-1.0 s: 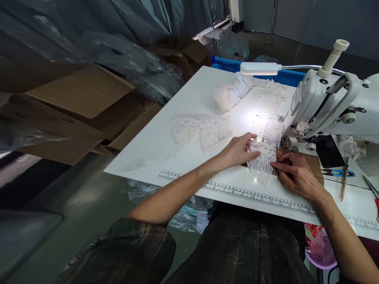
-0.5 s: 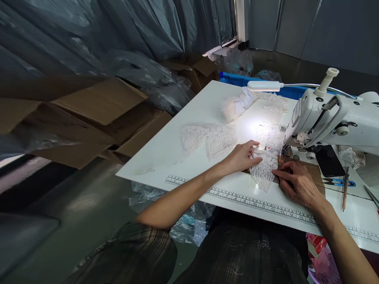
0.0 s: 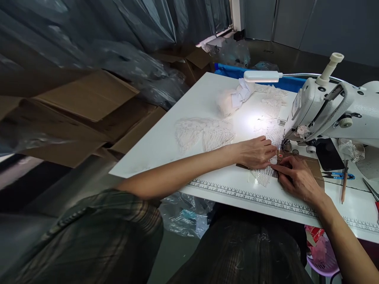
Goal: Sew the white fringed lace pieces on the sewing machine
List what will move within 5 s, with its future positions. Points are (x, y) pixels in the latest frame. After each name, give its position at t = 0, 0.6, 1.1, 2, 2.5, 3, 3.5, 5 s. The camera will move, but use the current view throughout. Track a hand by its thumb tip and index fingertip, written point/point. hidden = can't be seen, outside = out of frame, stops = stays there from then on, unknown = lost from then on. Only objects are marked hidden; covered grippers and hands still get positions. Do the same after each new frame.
white fringed lace piece: (265, 166) (270, 161) (270, 160) (271, 160) (272, 159) (274, 154) (272, 146) (275, 149)
left hand: (272, 163)/(272, 157) (276, 156)/(279, 150) (276, 158)/(282, 151) (276, 156)/(278, 155) (275, 160)/(279, 154) (278, 153)/(279, 145) (268, 134)/(271, 124) (278, 159)/(275, 162)
right hand: (281, 173)/(269, 164) (284, 167)/(275, 159) (283, 166)/(274, 159) (284, 164)/(276, 158) (283, 163)/(276, 155) (282, 160)/(278, 150) (292, 160)/(289, 148) (286, 170)/(278, 169)

